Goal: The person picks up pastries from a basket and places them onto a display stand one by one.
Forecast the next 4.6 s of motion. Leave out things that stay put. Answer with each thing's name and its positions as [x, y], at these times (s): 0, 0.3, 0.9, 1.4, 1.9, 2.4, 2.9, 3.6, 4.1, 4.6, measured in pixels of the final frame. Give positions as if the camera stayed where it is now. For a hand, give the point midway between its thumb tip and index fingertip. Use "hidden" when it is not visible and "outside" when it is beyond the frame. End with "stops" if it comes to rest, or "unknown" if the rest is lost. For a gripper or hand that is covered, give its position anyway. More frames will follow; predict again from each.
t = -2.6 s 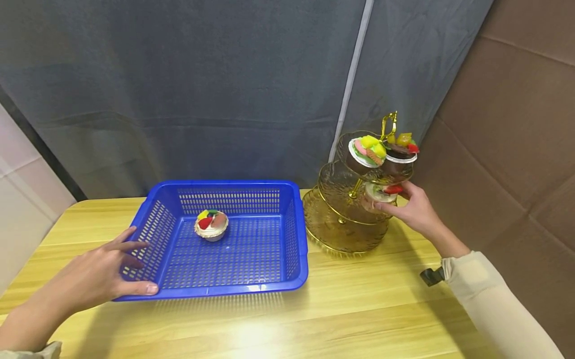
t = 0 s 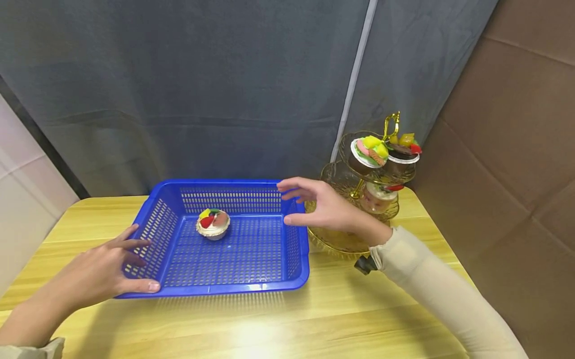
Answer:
right hand: [269, 203] [256, 201] [230, 198] [214, 203] [203, 208] [202, 212] [201, 218] [201, 222] stops

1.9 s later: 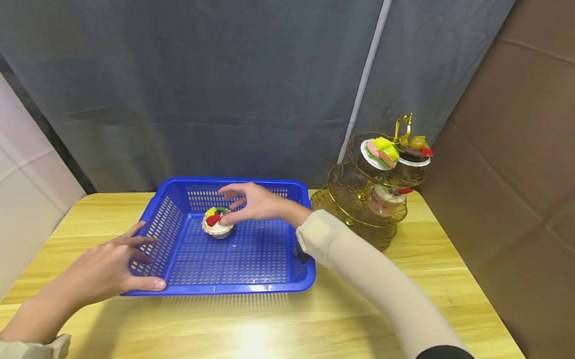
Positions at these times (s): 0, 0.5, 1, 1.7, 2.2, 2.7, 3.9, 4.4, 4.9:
cream fruit tart with strawberry: [217, 222] [217, 222] [218, 220] [218, 220] [217, 221] [215, 225] [211, 221] [238, 216] [275, 206]
right hand: [209, 207] [208, 211] [207, 217] [206, 221] [205, 221] [204, 224] [198, 222] [222, 216] [259, 205]

